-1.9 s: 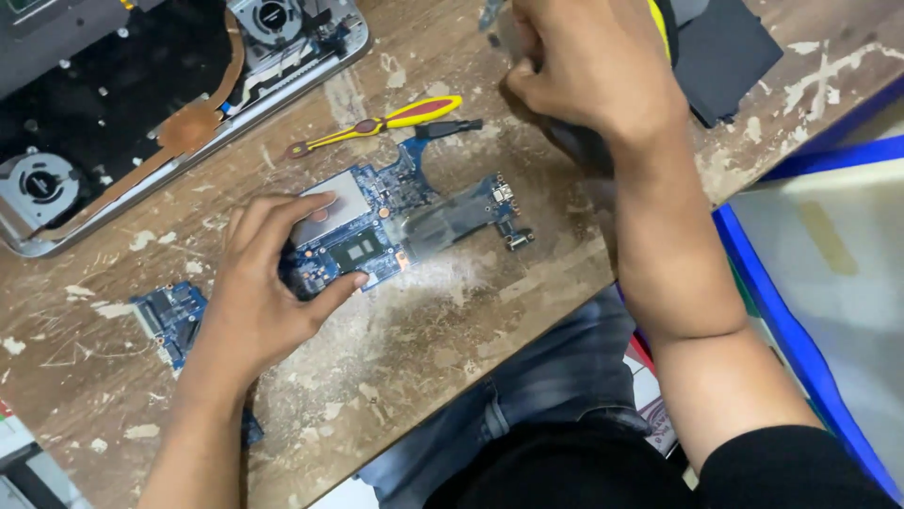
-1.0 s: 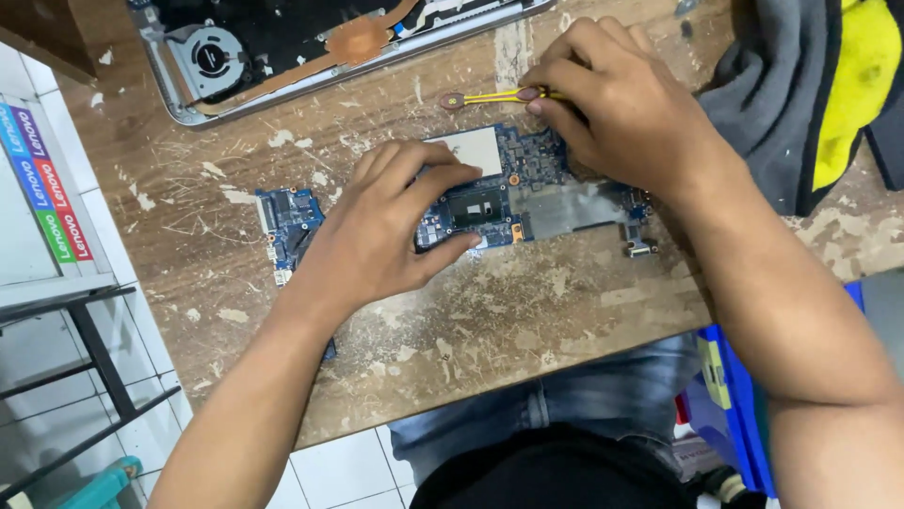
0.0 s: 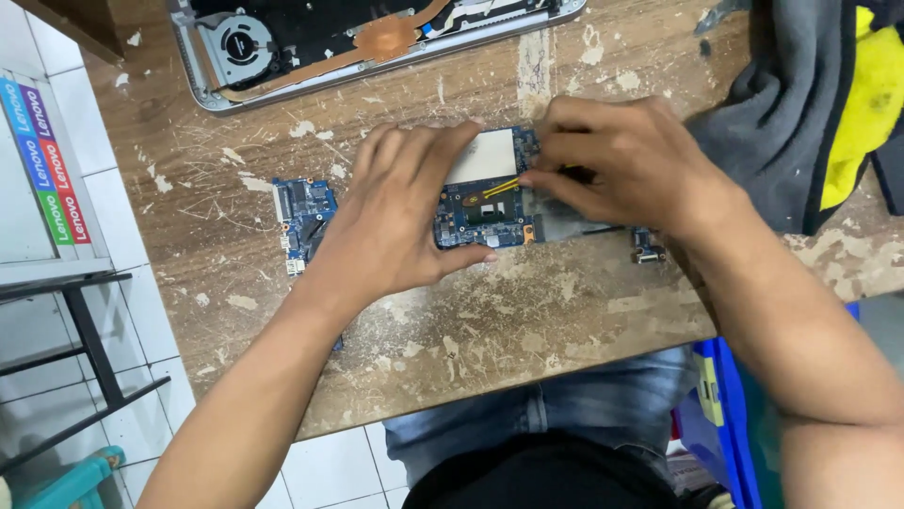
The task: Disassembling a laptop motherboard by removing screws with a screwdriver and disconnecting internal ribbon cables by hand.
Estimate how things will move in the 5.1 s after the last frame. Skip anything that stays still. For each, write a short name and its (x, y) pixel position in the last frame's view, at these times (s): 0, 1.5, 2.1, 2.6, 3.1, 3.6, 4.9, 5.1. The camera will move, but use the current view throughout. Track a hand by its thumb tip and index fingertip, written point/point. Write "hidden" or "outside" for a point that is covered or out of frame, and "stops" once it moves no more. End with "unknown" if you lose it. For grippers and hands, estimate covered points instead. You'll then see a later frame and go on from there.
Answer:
yellow toothbrush: (514, 184) (540, 165) (559, 152) (588, 143) (574, 144) (578, 138) (538, 145) (544, 156)
blue laptop motherboard: (463, 212) (469, 209) (464, 211) (464, 215) (461, 204) (457, 187) stops
left hand: (495, 263)/(471, 131) (491, 253)/(473, 127) (493, 257)/(469, 126) (480, 263)/(474, 137) (477, 249)/(471, 131) (474, 230)/(457, 118) stops
right hand: (521, 172)/(553, 165) (501, 176)/(556, 159) (516, 175)/(563, 148) (548, 171)/(606, 144) (540, 168)/(579, 144) (540, 153)/(578, 138) (497, 157)/(548, 140) (507, 176)/(553, 158)

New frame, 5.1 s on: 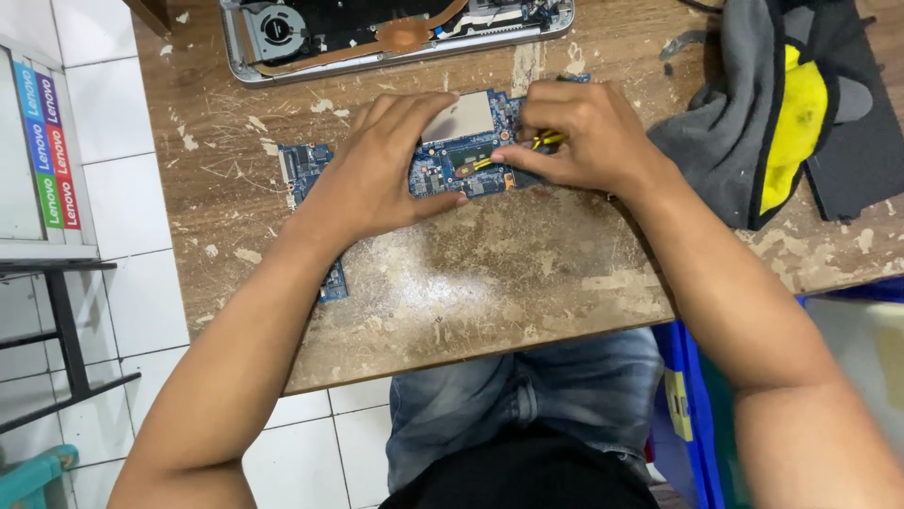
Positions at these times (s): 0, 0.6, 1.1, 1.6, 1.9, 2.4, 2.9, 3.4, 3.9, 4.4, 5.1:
yellow toothbrush: (528, 146) (540, 142) (557, 112) (551, 106) (550, 116) (554, 123) (557, 118) (549, 89) (564, 36) (602, 42) (587, 58)
small black tool: hidden hidden hidden hidden hidden hidden hidden hidden (573, 75) (573, 75) (589, 85)
left hand: (463, 206)/(457, 99) (466, 207)/(456, 98) (468, 210)/(453, 102) (464, 208)/(453, 110) (463, 205)/(454, 130) stops
right hand: (495, 156)/(536, 144) (506, 158)/(556, 142) (528, 138)/(578, 111) (525, 120)/(567, 111) (523, 139)/(564, 122) (527, 142)/(572, 126) (525, 138)/(568, 125) (526, 110)/(551, 95) (567, 49)/(568, 37) (576, 63)/(579, 43) (592, 94)/(586, 78)

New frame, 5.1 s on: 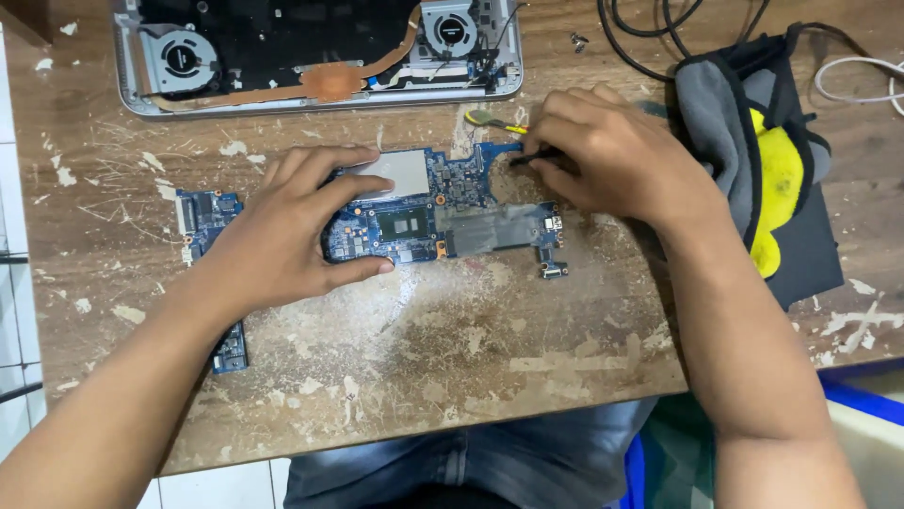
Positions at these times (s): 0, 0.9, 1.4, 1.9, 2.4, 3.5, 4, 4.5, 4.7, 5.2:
small black tool: (535, 156) (440, 222) (434, 214) (459, 209) (468, 216) (461, 226) (467, 218) (469, 223) (468, 214) (473, 216)
blue laptop motherboard: (374, 226) (372, 243) (373, 242) (373, 244) (373, 245) (381, 243) (386, 234) (386, 235) stops
left hand: (385, 273)/(389, 189) (394, 286)/(390, 213) (395, 286)/(392, 207) (394, 286)/(392, 209) (394, 286)/(393, 207) (401, 288)/(396, 207) (409, 273)/(394, 200) (418, 272)/(405, 196) (417, 271)/(405, 195) (378, 278)/(366, 190)
right hand: (538, 165)/(532, 149) (451, 222)/(434, 207) (441, 223)/(417, 201) (445, 222)/(457, 196) (440, 227)/(458, 219) (437, 241)/(445, 230) (442, 233)/(447, 219) (440, 240)/(457, 224) (440, 231)/(457, 217) (445, 234)/(450, 219)

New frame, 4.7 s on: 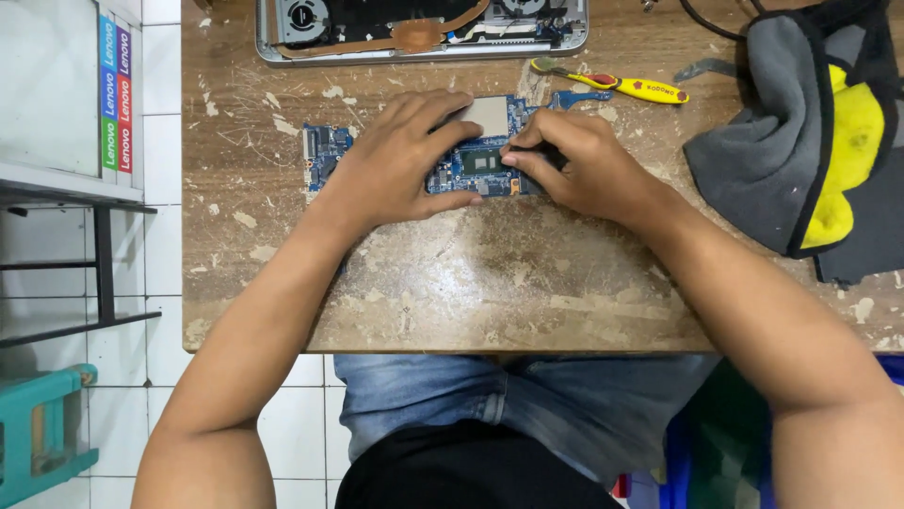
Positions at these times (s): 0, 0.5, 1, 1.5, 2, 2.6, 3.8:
small black tool: (531, 150) (535, 150) (534, 147) (443, 175) (381, 160) (357, 153) (353, 137)
left hand: (480, 203)/(477, 132) (447, 200)/(444, 122) (331, 65)/(359, 89) (365, 58)/(382, 78) (368, 52)/(437, 78) (393, 45)/(456, 92) outside/(465, 97)
right hand: (505, 164)/(520, 152) (509, 166)/(515, 152) (511, 162)/(519, 141) (417, 191)/(422, 170) (358, 171)/(357, 154) (333, 160)/(335, 146) (337, 137)/(337, 131)

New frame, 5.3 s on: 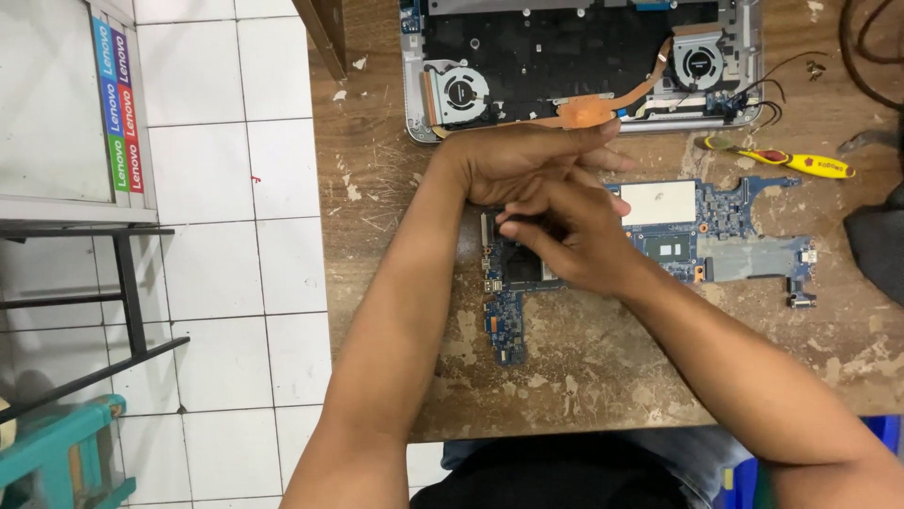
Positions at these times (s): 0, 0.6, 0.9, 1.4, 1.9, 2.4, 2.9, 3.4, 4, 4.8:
small black tool: (531, 221) (516, 213) (520, 213) (526, 226) (536, 220) (546, 214) (544, 216) (544, 207) (538, 207) (525, 227)
left hand: (609, 119)/(629, 173) (605, 85)/(635, 160) (605, 90)/(633, 157) (610, 98)/(637, 156) (607, 109)/(635, 160) (604, 106)/(638, 159) (604, 106)/(634, 155) (595, 115)/(636, 156) (596, 111)/(638, 150) (594, 109)/(639, 149)
right hand: (504, 225)/(511, 211) (488, 210)/(494, 206) (493, 208)/(498, 207) (503, 222)/(504, 222) (514, 203)/(512, 211) (517, 204)/(519, 208) (510, 214)/(518, 212) (520, 204)/(525, 201) (511, 201)/(520, 201) (492, 227)/(498, 221)

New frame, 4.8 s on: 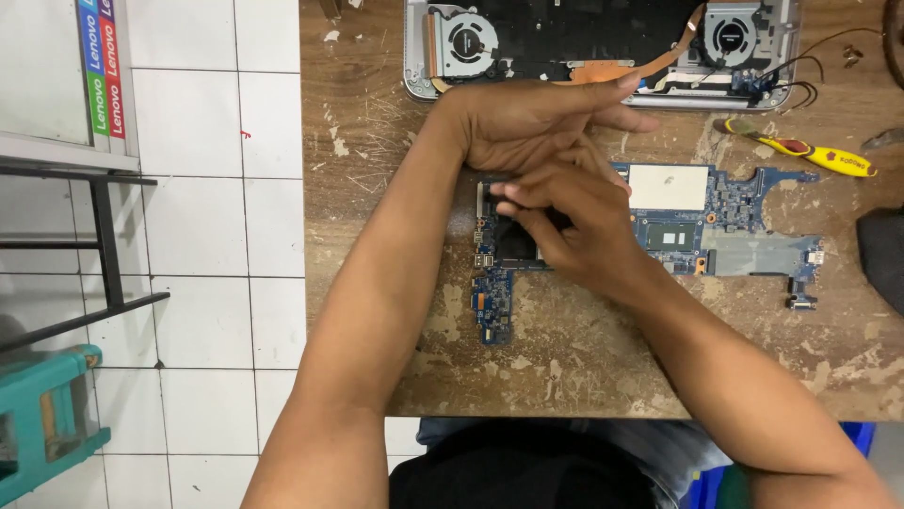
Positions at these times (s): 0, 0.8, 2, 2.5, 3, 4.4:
small black tool: (534, 209) (519, 221) (525, 251) (527, 256) (526, 256) (537, 268)
right hand: (498, 207)/(506, 201) (482, 222)/(498, 220) (487, 247)/(504, 248) (491, 264)/(499, 260) (486, 260)/(502, 265) (496, 271)/(517, 274)

